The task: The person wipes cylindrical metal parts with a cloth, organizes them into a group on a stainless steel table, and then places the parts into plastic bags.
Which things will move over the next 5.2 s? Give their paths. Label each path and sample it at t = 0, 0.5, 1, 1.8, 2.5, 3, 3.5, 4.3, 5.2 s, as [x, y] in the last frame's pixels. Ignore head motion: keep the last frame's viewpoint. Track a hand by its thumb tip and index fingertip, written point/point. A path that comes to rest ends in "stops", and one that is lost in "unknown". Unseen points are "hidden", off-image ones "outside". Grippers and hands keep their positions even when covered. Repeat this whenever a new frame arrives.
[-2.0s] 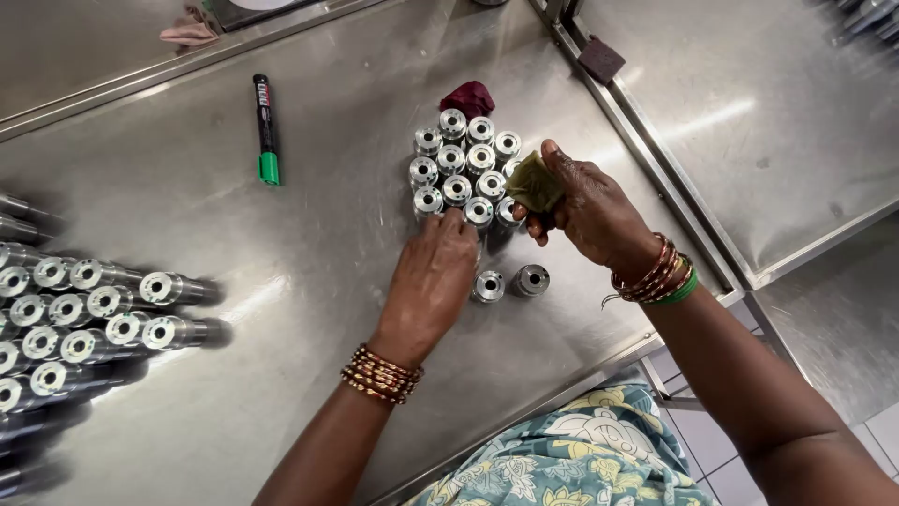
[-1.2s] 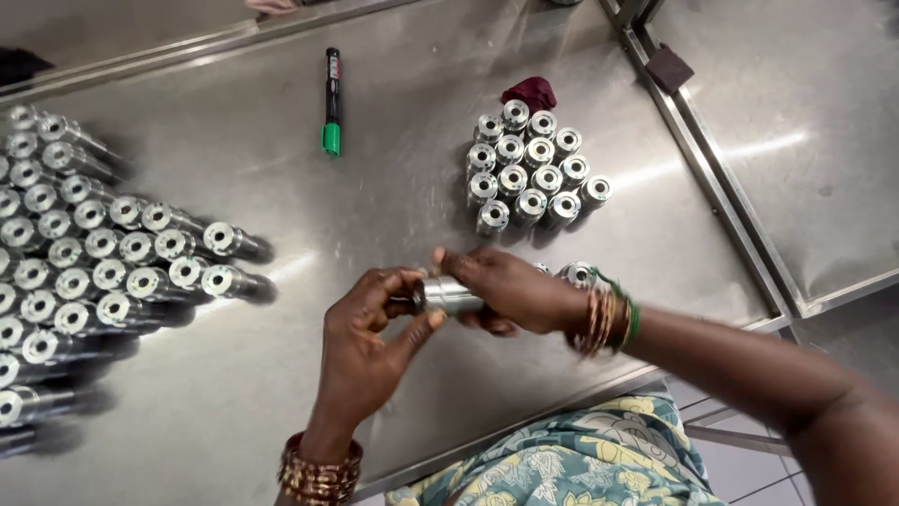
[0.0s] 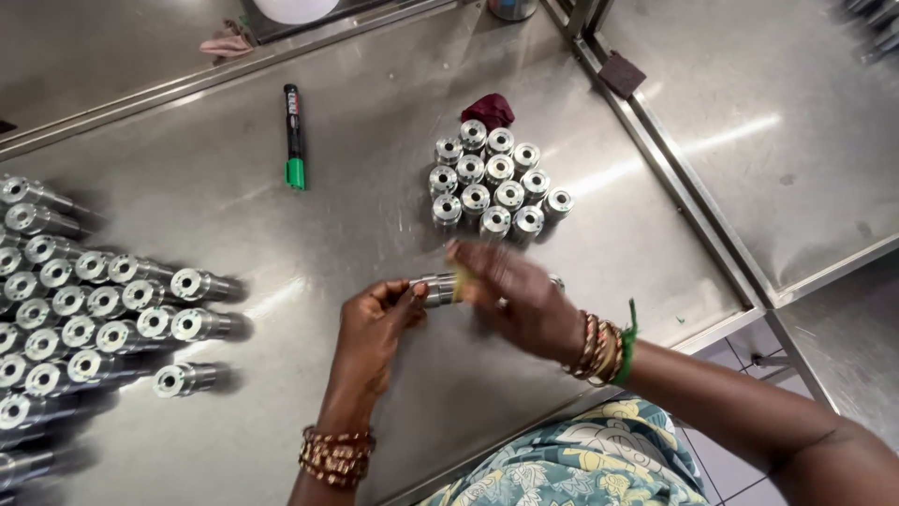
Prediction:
olive green cloth: [461, 281] [453, 335] [543, 176] [392, 313] [528, 210] [542, 199] [562, 190] [598, 173] [495, 316]
cylindrical metal part: [438, 290] [433, 316] [237, 313] stops
cylindrical metal part: [447, 209] [447, 209] [447, 209] [390, 253] [332, 299] [223, 280] stops
cylindrical metal part: [482, 298] [482, 298] [482, 298] [482, 298] [482, 298] [488, 268] [476, 286] [270, 290] [270, 290]
cylindrical metal part: [496, 222] [496, 222] [496, 222] [496, 222] [496, 222] [496, 222] [496, 222] [508, 215] [485, 290]
left hand: [421, 289]/[425, 287] [428, 345]/[421, 293] [438, 239]/[403, 211] [357, 293]/[354, 271] [341, 319]/[326, 292] [500, 286]/[486, 262] [469, 307]/[459, 264] [514, 234]/[499, 207] [474, 314]/[460, 266]
right hand: [467, 288]/[460, 250] [430, 278]/[430, 321] [579, 139]/[525, 193] [417, 338]/[390, 297] [545, 182]/[520, 232] [572, 184]/[529, 202] [477, 255]/[481, 285] [632, 139]/[582, 181] [468, 249]/[470, 292]

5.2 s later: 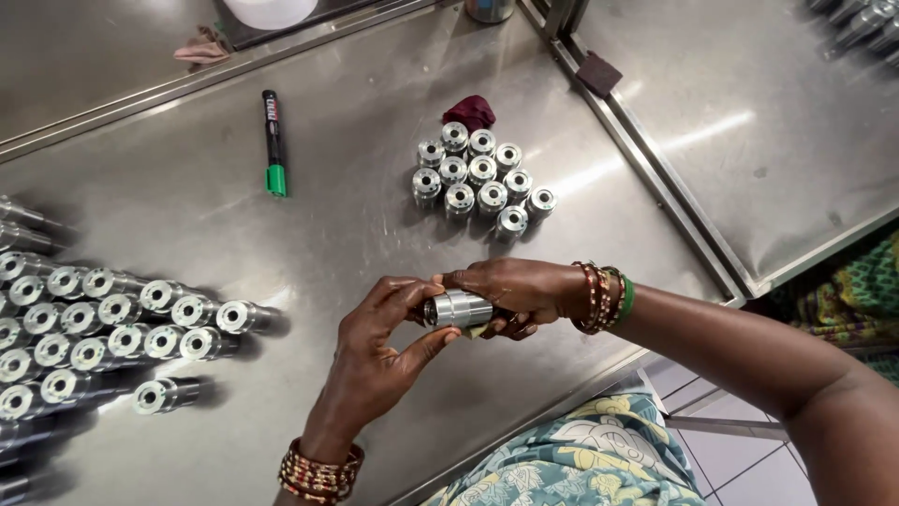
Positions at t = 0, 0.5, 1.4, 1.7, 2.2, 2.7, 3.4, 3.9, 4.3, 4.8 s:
olive green cloth: [478, 330] [530, 201] [449, 308] [485, 241] [529, 188] [420, 270] [554, 157] [493, 196] [509, 195] [532, 193]
cylindrical metal part: [458, 309] [195, 256] stops
cylindrical metal part: [426, 184] [426, 184] [443, 277] [363, 267] [215, 280] stops
cylindrical metal part: [459, 200] [459, 200] [459, 200] [459, 200] [460, 201] [401, 269] [234, 244] stops
cylindrical metal part: [452, 170] [452, 170] [452, 170] [452, 170] [452, 170] [452, 170] [452, 170] [431, 224] [411, 273] [328, 273]
left hand: [454, 331]/[439, 283] [397, 219]/[373, 182] [435, 286]/[425, 249] [377, 277]/[366, 253] [473, 215]/[454, 200] [407, 276]/[415, 260] [364, 230]/[341, 191] [436, 228]/[425, 229] [420, 293]/[410, 262] [346, 265]/[330, 241]
right hand: [448, 265]/[453, 307] [556, 161]/[516, 211] [439, 241]/[448, 302] [500, 209]/[479, 252] [559, 159]/[512, 188] [417, 293]/[414, 245] [574, 125]/[538, 165] [508, 195]/[488, 196] [427, 264]/[427, 256] [535, 159]/[512, 211]

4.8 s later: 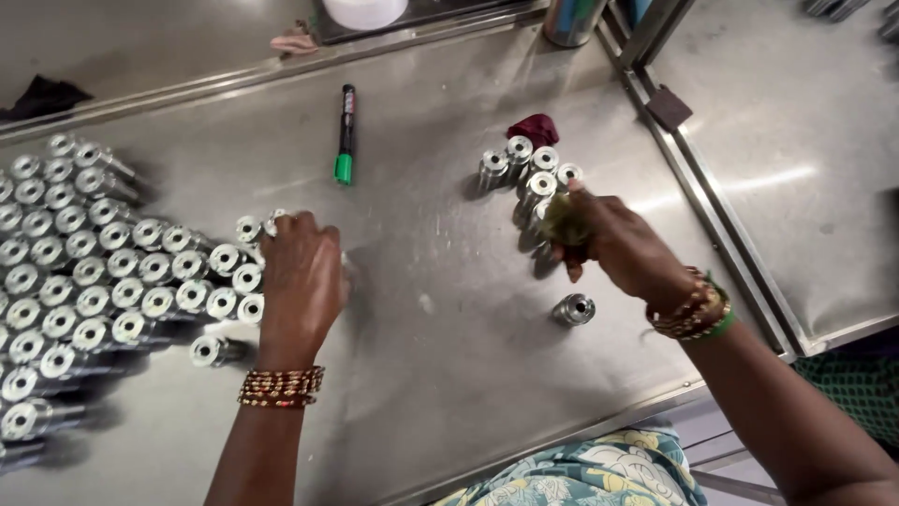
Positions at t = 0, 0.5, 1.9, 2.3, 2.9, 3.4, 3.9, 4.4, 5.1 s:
olive green cloth: [565, 219] [552, 203] [578, 232] [493, 309] [493, 293] [609, 204] [513, 260] [494, 345] [624, 214]
cylindrical metal part: [349, 270] [274, 261] stops
cylindrical metal part: [492, 167] [468, 183] [301, 277] stops
cylindrical metal part: [573, 309] [573, 309] [547, 311] [479, 303] [449, 304] [292, 327] stops
cylindrical metal part: [542, 211] [542, 211] [542, 211] [542, 211] [542, 211] [524, 191] [492, 275] [489, 317] [322, 289]
cylindrical metal part: [544, 237] [544, 237] [544, 237] [544, 237] [544, 237] [544, 237] [544, 237] [544, 237] [525, 234]
left hand: [370, 265]/[358, 239] [470, 194]/[456, 189] [552, 325]/[543, 313] [479, 313]/[486, 294] [444, 331]/[443, 287] [503, 213]/[515, 186] [474, 287]/[466, 280] [483, 337]/[480, 285] [562, 248]/[550, 214]
right hand: [573, 187]/[541, 233] [574, 195]/[531, 208] [608, 205]/[559, 234] [482, 328]/[486, 285] [492, 257]/[497, 312] [644, 167]/[592, 216] [525, 267]/[519, 241] [482, 283]/[494, 335] [659, 184]/[602, 214]

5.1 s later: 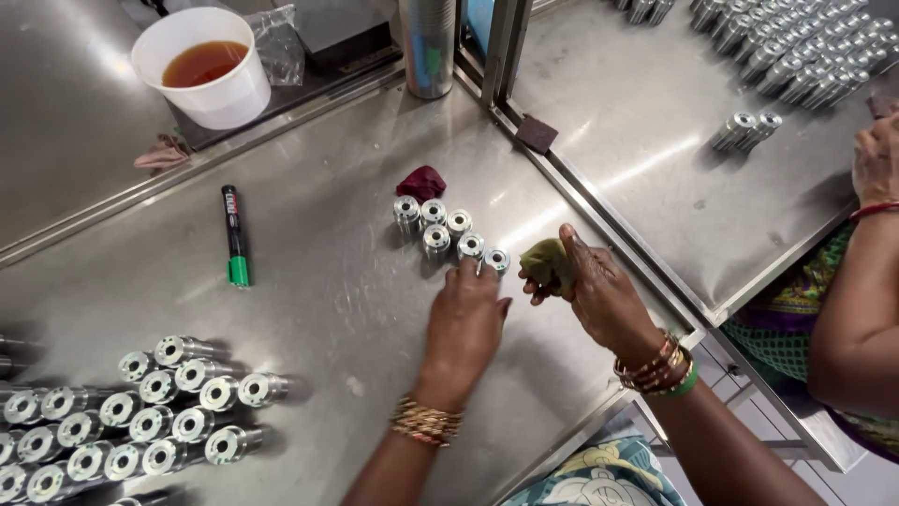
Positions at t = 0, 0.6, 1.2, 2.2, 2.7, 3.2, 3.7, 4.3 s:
olive green cloth: [545, 263] [523, 264] hidden [423, 309] [417, 318] stops
cylindrical metal part: [455, 294] [446, 292] [449, 373] [272, 415] stops
left hand: [497, 301]/[481, 267] [465, 297]/[444, 277] [450, 403]/[436, 354] [408, 311]/[394, 294] [397, 321]/[388, 308] [388, 323]/[383, 314] [390, 319]/[384, 312] [385, 315]/[382, 308]
right hand: [569, 231]/[525, 264] [544, 246]/[509, 261] [452, 374]/[438, 360] [426, 284]/[431, 322] [422, 289]/[419, 325] stops

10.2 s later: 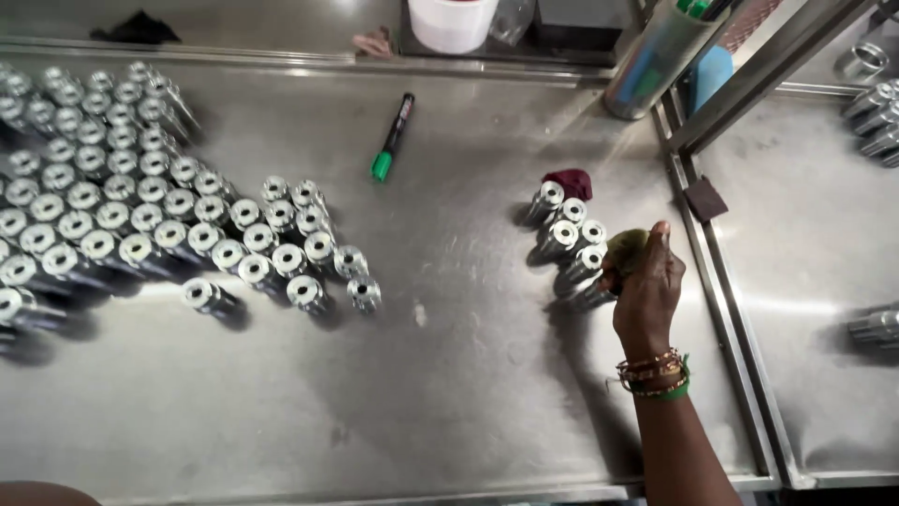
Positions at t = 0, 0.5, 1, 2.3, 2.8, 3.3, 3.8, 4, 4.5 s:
olive green cloth: [627, 250] [605, 246] [613, 232] [583, 247] [552, 263] [525, 277] [595, 198] [582, 200] hidden
cylindrical metal part: [559, 236] [559, 236] [559, 236] [498, 282] [529, 289] [460, 269] [376, 257] stops
cylindrical metal part: [546, 198] [546, 198] [546, 198] [546, 198] [546, 198] [546, 198] [529, 172] [502, 189] [509, 250]
right hand: [668, 225]/[611, 247] [647, 224]/[593, 248] [658, 213]/[602, 232] [596, 252]/[576, 238] [506, 285]/[503, 282] [526, 253]/[514, 301] [621, 185]/[578, 193] [601, 193]/[569, 196] [504, 239]/[507, 238]

